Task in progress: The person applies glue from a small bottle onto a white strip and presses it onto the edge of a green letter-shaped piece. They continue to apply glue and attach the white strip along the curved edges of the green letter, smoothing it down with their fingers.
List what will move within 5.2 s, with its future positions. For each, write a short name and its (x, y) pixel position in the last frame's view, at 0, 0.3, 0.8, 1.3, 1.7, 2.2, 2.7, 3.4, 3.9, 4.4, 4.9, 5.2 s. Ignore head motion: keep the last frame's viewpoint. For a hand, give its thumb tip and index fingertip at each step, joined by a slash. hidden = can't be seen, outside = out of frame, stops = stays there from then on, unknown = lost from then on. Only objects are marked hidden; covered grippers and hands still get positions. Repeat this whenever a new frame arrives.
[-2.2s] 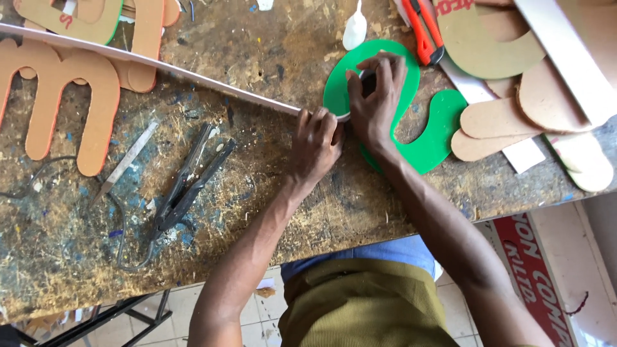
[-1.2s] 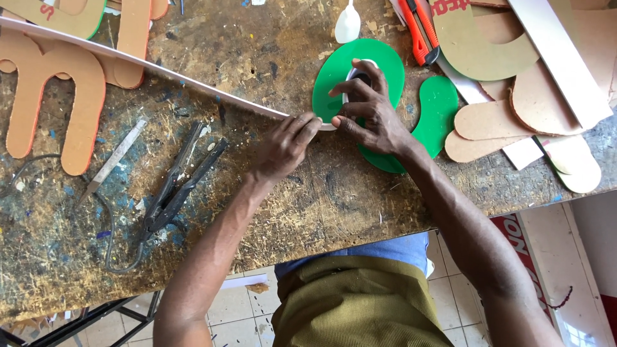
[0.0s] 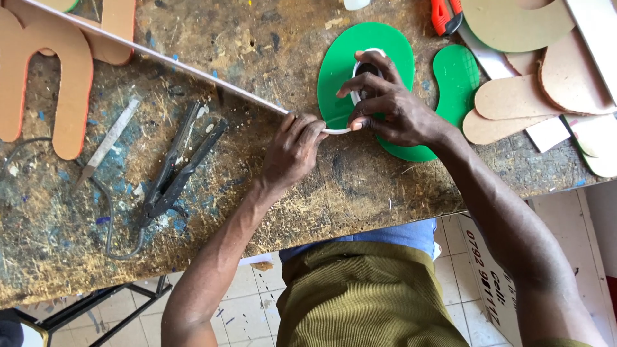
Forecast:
long white plastic strip: (214, 80) (216, 76) (217, 68) (215, 68) (218, 68) (216, 89) (217, 76) (215, 82) (216, 76) (225, 64) (240, 60) (238, 59)
left hand: (324, 134)/(323, 125) (325, 133)/(324, 122) (328, 129)/(323, 121) (334, 131)/(323, 122) stops

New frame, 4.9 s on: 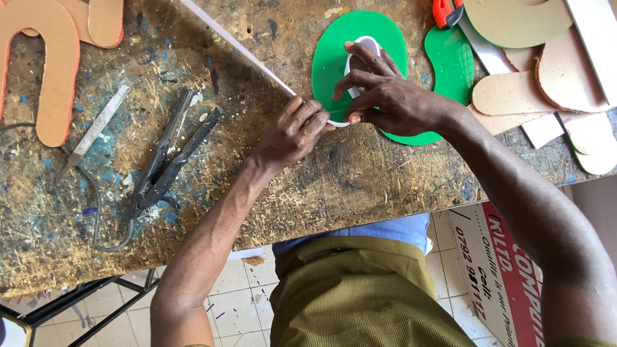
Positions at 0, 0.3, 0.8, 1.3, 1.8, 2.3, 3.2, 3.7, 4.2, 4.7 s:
green S-shaped letter: (400, 64) (400, 63) (400, 62) (400, 62) (400, 65) (405, 63) (391, 62) (376, 48) (380, 55) (378, 53)
long white plastic strip: (237, 45) (236, 44) (236, 39) (232, 34) (232, 31) (231, 30) (215, 57) (217, 55) (218, 62) (216, 65)
left hand: (331, 125)/(326, 114) (334, 123)/(327, 115) (335, 126)/(328, 116) (337, 126)/(328, 114) (333, 125)/(329, 115) (339, 127)/(331, 114) (335, 120)/(334, 112) (340, 119)/(336, 109) (321, 117)/(317, 105) (323, 117)/(312, 107)
right hand: (352, 120)/(353, 124) (352, 118)/(355, 124) (352, 120)/(355, 123) (356, 132)/(352, 123) (357, 122)/(329, 90) (353, 126)/(376, 38) (339, 77)/(344, 40) (346, 109)/(341, 67) (346, 110)/(341, 73) (346, 110)/(343, 104)

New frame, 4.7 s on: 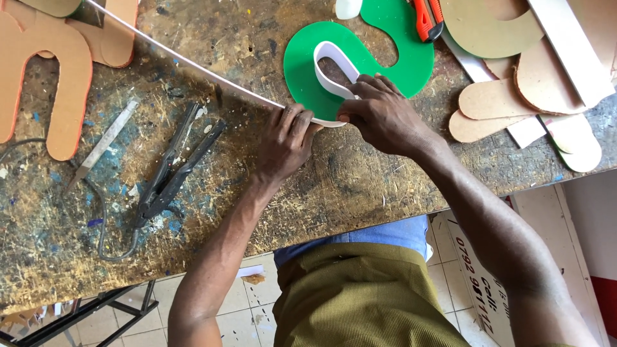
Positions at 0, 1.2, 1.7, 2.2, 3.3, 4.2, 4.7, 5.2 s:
long white plastic strip: (222, 79) (230, 63) (228, 66) (229, 66) (223, 62) (216, 61) (223, 62) (234, 67)
small white glue bottle: (348, 8) (348, 8) (348, 8) (348, 8) (348, 8) (348, 8) outside outside
right hand: (343, 118)/(340, 113) (341, 121)/(348, 120) (343, 119)/(347, 123) (339, 123)/(351, 115) (348, 144)/(361, 100) (382, 119)/(389, 92) (335, 14)/outside (347, 34)/(367, 12)

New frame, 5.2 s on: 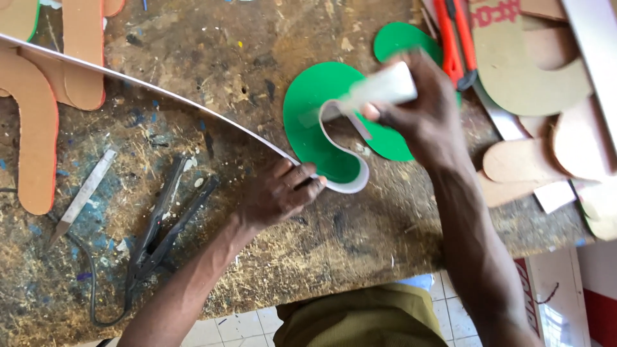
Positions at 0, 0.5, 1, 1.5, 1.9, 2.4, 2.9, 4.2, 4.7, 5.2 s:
green S-shaped letter: (378, 120) (379, 115) (379, 113) (378, 113) (380, 113) (381, 109) (379, 107) (375, 120) (377, 124) (376, 131)
long white plastic strip: (224, 119) (227, 121) (234, 125) (235, 123) (235, 124) (236, 124) (236, 126) (218, 116) stops
small white glue bottle: (384, 89) (344, 130) (343, 132) (343, 132) (345, 130) (346, 127) (346, 119) (370, 121) (373, 124) (371, 115)
right hand: (362, 112)/(387, 77) (328, 157)/(339, 132) (330, 156)/(339, 138) (329, 155)/(336, 137) (331, 158)/(338, 138) (333, 157)/(338, 139) (335, 152)/(339, 134) (352, 115)/(380, 96) (352, 113)/(380, 98) (354, 111)/(357, 74)

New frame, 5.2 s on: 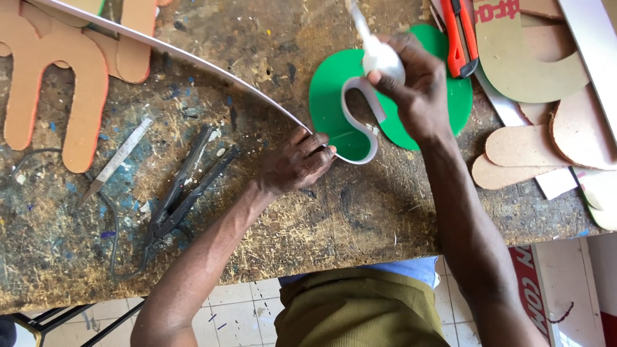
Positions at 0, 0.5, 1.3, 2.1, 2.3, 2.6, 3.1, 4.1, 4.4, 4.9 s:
green S-shaped letter: (388, 108) (399, 111) (386, 92) (389, 90) (389, 91) (393, 96) (362, 88) (362, 88) (361, 88) (358, 92)
long white plastic strip: (245, 86) (245, 85) (242, 101) (239, 98) (238, 99) (240, 105) (228, 110) (237, 117) stops
small white glue bottle: (382, 60) (347, 48) stops
left hand: (335, 156)/(332, 153) (333, 153)/(334, 151) (337, 155)/(333, 153) (319, 146)/(334, 148) (318, 147)/(335, 148) (324, 148)/(336, 150) (324, 155)/(336, 150) stops
right hand: (368, 74)/(372, 46) (388, 79)/(389, 50) (353, 101)/(337, 73) (357, 99)/(340, 75) (352, 99)/(340, 73) (367, 108)/(364, 103) (359, 133)/(342, 115) (355, 155)/(342, 114) stops

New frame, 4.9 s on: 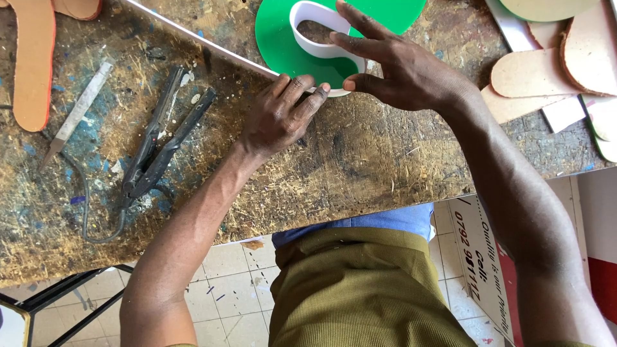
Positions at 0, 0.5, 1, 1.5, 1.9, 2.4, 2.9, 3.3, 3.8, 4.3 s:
green S-shaped letter: (349, 8) (350, 11) (351, 13) (350, 9) (351, 5) (353, 0) stops
long white plastic strip: (212, 45) (216, 50) (215, 51) (212, 51) (212, 49) (204, 46) (195, 39) (195, 34) stops
left hand: (313, 93)/(325, 86) (311, 94)/(323, 85) (312, 94)/(324, 86) (314, 92)/(323, 87) (315, 97)/(325, 85) (316, 102)/(326, 88) (315, 103)/(326, 89) (320, 96)/(326, 88) (299, 101)/(323, 86) (273, 80)/(284, 71)

